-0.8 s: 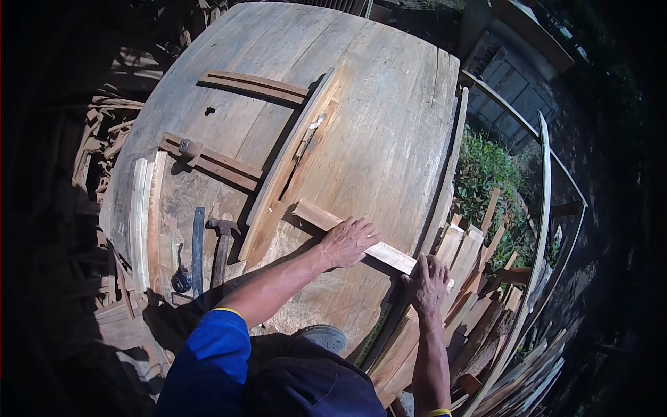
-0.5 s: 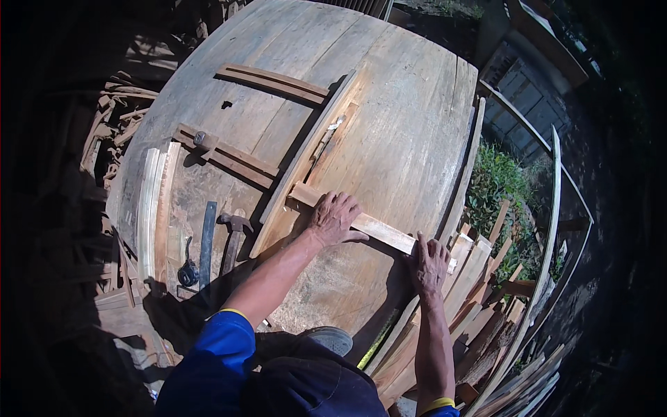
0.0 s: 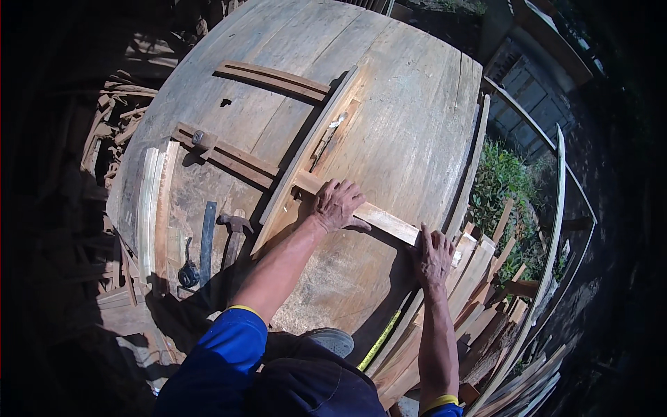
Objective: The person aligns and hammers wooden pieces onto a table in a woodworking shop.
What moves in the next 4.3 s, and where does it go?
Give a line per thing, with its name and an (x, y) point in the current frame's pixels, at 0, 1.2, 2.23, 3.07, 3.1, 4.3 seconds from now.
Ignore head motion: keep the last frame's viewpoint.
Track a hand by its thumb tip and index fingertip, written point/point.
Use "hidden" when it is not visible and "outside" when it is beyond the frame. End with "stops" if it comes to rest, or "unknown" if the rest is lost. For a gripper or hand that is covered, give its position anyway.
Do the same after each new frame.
short pale wooden plank: (379, 218) (393, 202) (399, 225) (382, 215) (381, 215) (393, 200)
left hand: (370, 229)/(359, 200) (378, 212)/(372, 182) (384, 231)/(390, 205) (368, 224)/(366, 195) (369, 223)/(366, 194) (376, 206)/(372, 179)
right hand: (411, 249)/(427, 225) (420, 233)/(435, 211) (421, 263)/(442, 243) (415, 246)/(428, 223) (416, 245)/(428, 222) (423, 229)/(436, 206)

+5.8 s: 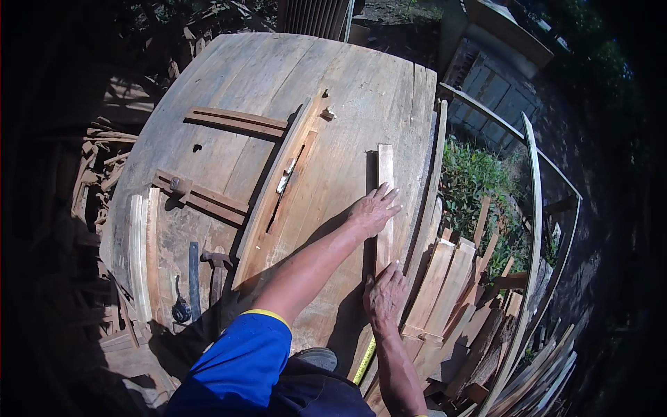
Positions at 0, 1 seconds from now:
short pale wooden plank: (385, 227) (301, 312)
left hand: (383, 215)/(401, 207) (308, 352)/(316, 338)
right hand: (373, 279)/(399, 263) (326, 388)/(345, 367)

